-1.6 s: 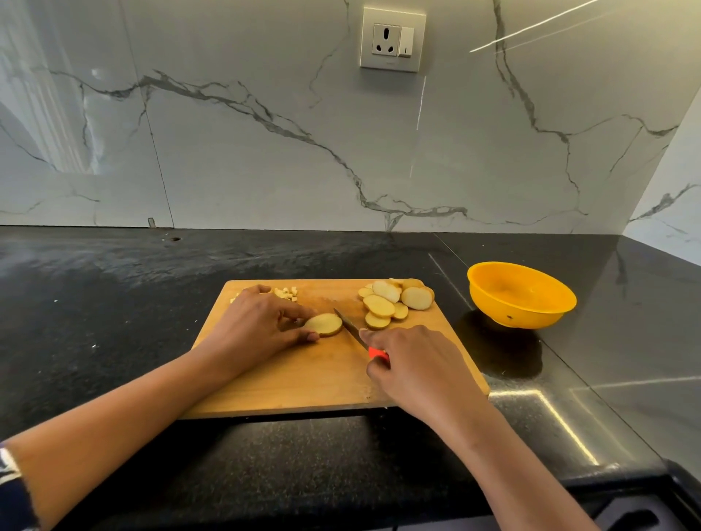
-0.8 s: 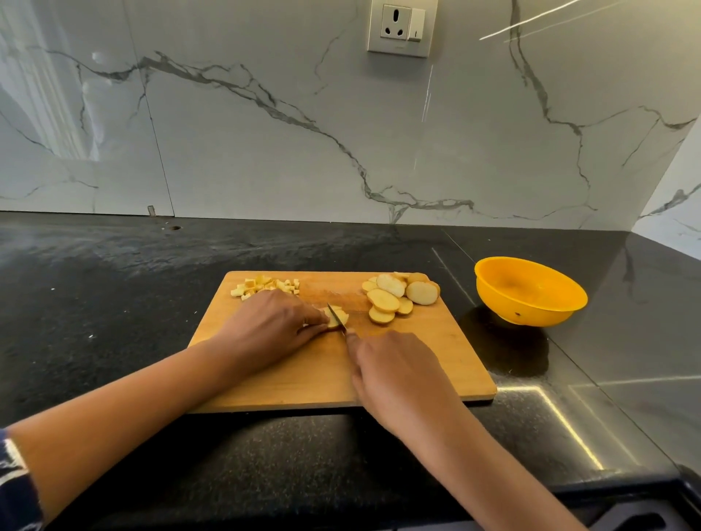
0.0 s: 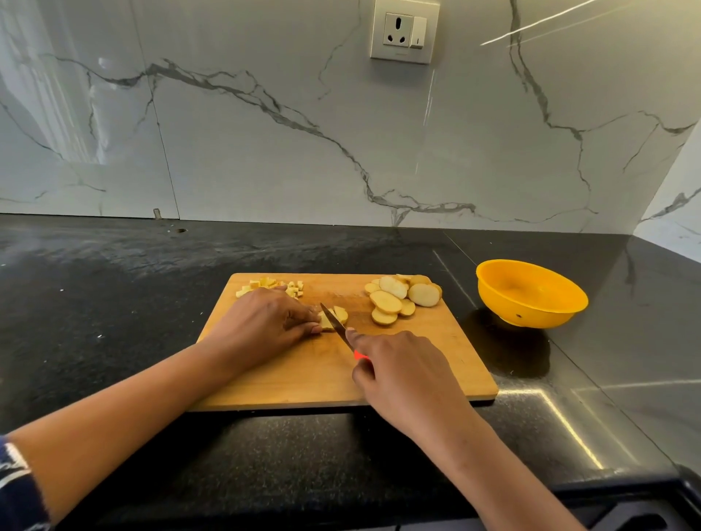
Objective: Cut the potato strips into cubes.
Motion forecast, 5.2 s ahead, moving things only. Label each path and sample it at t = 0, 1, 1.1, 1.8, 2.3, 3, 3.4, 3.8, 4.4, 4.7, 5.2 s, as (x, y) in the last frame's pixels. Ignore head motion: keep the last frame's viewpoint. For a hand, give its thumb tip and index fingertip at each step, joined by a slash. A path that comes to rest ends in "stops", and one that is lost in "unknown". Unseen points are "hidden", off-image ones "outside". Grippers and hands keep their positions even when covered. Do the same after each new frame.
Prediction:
red-handled knife: (345, 336) (334, 341) (333, 340) (384, 283) (380, 294) (378, 294) (367, 267) (373, 275) (374, 273) stops
potato slice cut into strips: (333, 317) (330, 318) (330, 318) (330, 318) (335, 317) (336, 318) (336, 315) (339, 315) (339, 315) (312, 300) (301, 302)
left hand: (321, 326)/(322, 315) (314, 324)/(312, 317) (314, 325)/(312, 317) (322, 321)/(320, 294) (310, 310)/(324, 302) (324, 319)/(332, 308) (321, 312)/(330, 302) (308, 284)/(307, 286) (364, 335)/(369, 303) (333, 304)/(334, 301) (311, 321)/(327, 293)
right hand: (346, 341)/(335, 301) (334, 343)/(323, 301) (334, 342)/(325, 307) (387, 292)/(382, 258) (382, 304)/(380, 270) (380, 305)/(378, 272) (371, 279)/(367, 248) (378, 285)/(373, 258) (378, 278)/(372, 253) (383, 277)/(377, 251) (384, 278)/(379, 251)

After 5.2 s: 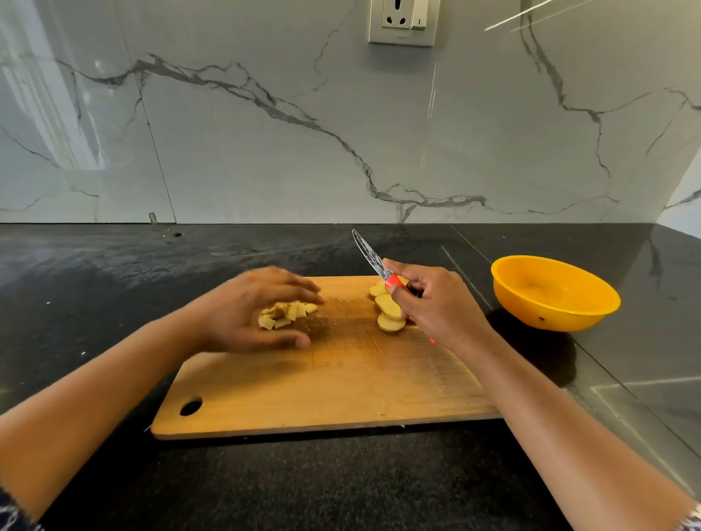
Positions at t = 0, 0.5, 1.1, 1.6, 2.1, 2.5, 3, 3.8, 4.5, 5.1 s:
red-handled knife: (384, 275) (392, 268) (420, 263) (417, 263) (381, 313) (375, 336) (362, 336) (347, 323) (358, 337) (347, 336)
oval potato slice: (388, 305) (388, 305) (395, 303) (375, 289) (314, 334) (337, 328) (340, 329) (340, 330) (341, 328) (340, 325)
left hand: (309, 333)/(327, 299) (312, 303)/(315, 297) (417, 311)/(400, 273) (392, 304)/(388, 262) (322, 356)/(328, 311) (342, 343)/(339, 304) (342, 341)/(339, 321) (341, 343)/(339, 332) (337, 339)/(336, 319) (335, 337)/(332, 318)
right hand: (390, 281)/(383, 251) (397, 275)/(391, 247) (419, 265)/(420, 240) (416, 267)/(418, 240) (378, 323)/(370, 277) (372, 344)/(365, 299) (364, 352)/(357, 301) (350, 337)/(341, 321) (359, 353)/(350, 307) (349, 351)/(338, 306)

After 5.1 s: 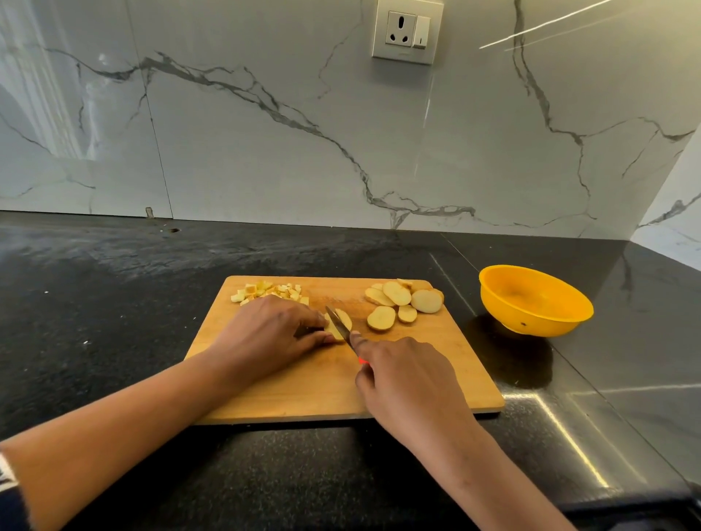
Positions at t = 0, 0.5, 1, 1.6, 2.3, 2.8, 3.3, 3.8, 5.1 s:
red-handled knife: (346, 334) (355, 354) (348, 330) (338, 335) (350, 364) (399, 284) (396, 293) (401, 293) (361, 346)
left hand: (334, 334)/(330, 317) (337, 336)/(333, 316) (332, 336)/(327, 323) (328, 335)/(326, 325) (330, 333)/(328, 320) (351, 348)/(351, 299) (358, 335)/(357, 311) (330, 337)/(360, 311) (318, 338)/(317, 321)
right hand: (348, 347)/(338, 305) (359, 380)/(346, 327) (344, 340)/(339, 300) (340, 350)/(330, 307) (361, 392)/(343, 337) (399, 288)/(396, 252) (395, 301)/(395, 264) (400, 300)/(403, 263) (360, 365)/(357, 316)

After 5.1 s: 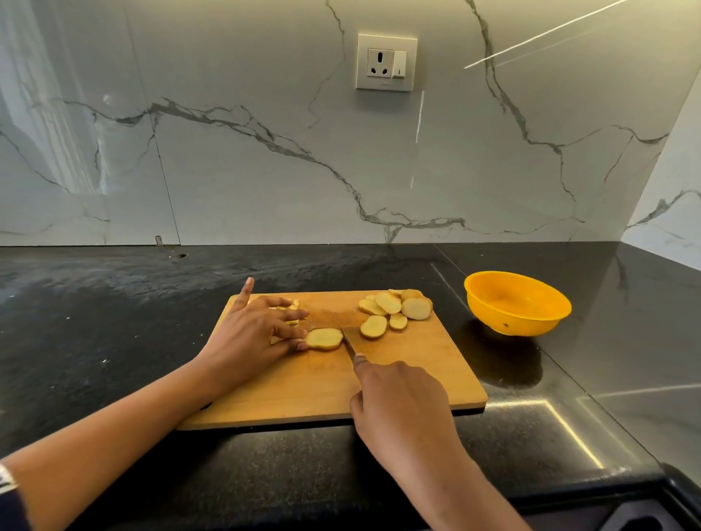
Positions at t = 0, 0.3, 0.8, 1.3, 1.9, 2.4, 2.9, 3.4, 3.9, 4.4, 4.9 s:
red-handled knife: (352, 351) (353, 350) (349, 349) (345, 349) (341, 349) (334, 339) (340, 350) (331, 344) (327, 347) (335, 349) (321, 349)
left hand: (312, 345)/(313, 332) (307, 346)/(313, 327) (325, 349)/(331, 314) (330, 346)/(330, 315) (332, 337)/(330, 320) (331, 335)/(328, 320) (328, 338)/(325, 319) (328, 336)/(323, 322) (327, 337)/(323, 322) (314, 338)/(312, 318) (312, 339)/(310, 326)
right hand: (351, 368)/(348, 325) (357, 366)/(352, 324) (348, 365)/(347, 322) (350, 368)/(346, 323) (340, 362)/(338, 319) (338, 364)/(331, 331) (338, 363)/(335, 317) (330, 360)/(325, 317) (335, 379)/(324, 331) (336, 367)/(333, 316) (325, 364)/(316, 320)

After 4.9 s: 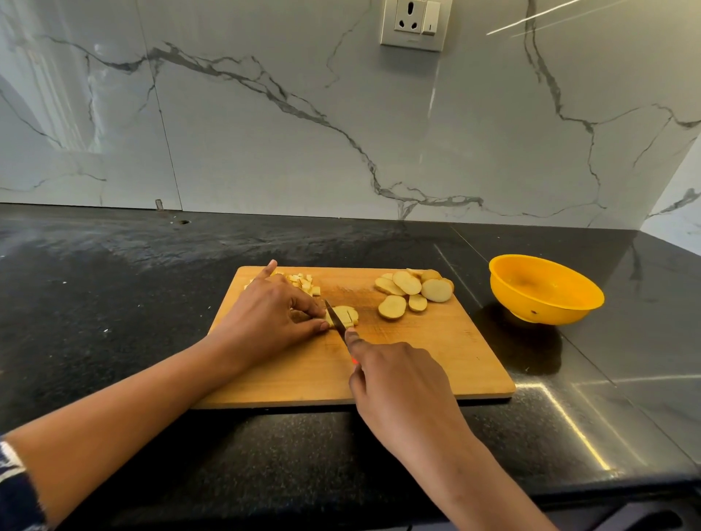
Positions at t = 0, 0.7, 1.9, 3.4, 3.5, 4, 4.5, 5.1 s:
red-handled knife: (342, 330) (350, 337) (328, 323) (387, 267) stops
oval potato slice: (343, 316) (335, 317) (338, 317) (311, 310) (311, 309) (296, 301) stops
left hand: (329, 318)/(326, 304) (322, 316)/(322, 297) (320, 315)/(321, 305) (310, 293)/(320, 277) (332, 323)/(347, 301) (305, 275)/(307, 269) (359, 315)/(364, 310) (319, 311)/(332, 289)
right hand: (346, 346)/(337, 298) (351, 355)/(345, 299) (330, 339)/(324, 299) (387, 276)/(389, 245) stops

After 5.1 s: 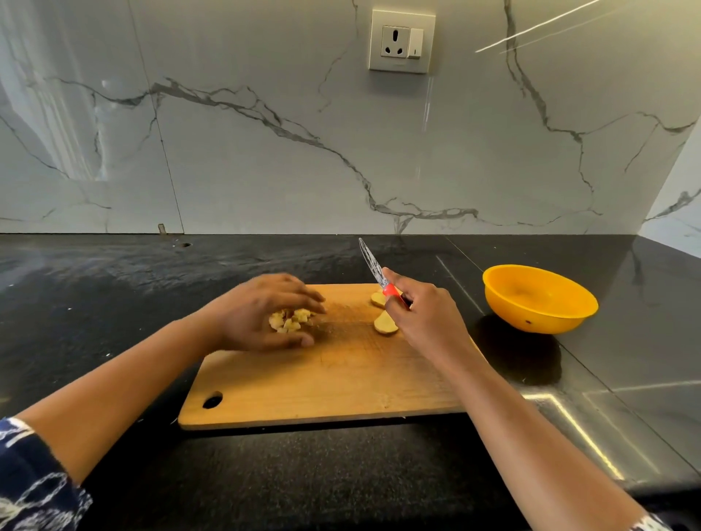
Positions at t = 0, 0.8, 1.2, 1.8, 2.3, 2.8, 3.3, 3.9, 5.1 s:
red-handled knife: (383, 281) (420, 267) (421, 268) (413, 273) (406, 282) (401, 343) (405, 347) (403, 352) (360, 342)
oval potato slice: (386, 323) (386, 323) (387, 319) (360, 331) (358, 330) (361, 329) (361, 330) (359, 330) (341, 331)
left hand: (313, 329)/(328, 306) (362, 306)/(355, 294) (394, 327)/(398, 308) (345, 317)/(367, 294) (347, 329)/(373, 319) (368, 349)/(357, 303) (365, 328)/(363, 305) (367, 346)/(357, 307) (349, 335)/(342, 334)
right hand: (382, 291)/(384, 261) (418, 277)/(425, 247) (421, 275)/(426, 245) (413, 279)/(417, 250) (402, 287)/(406, 259) (396, 346)/(389, 311) (404, 352)/(394, 315) (401, 360)/(390, 321) (356, 354)/(349, 315)

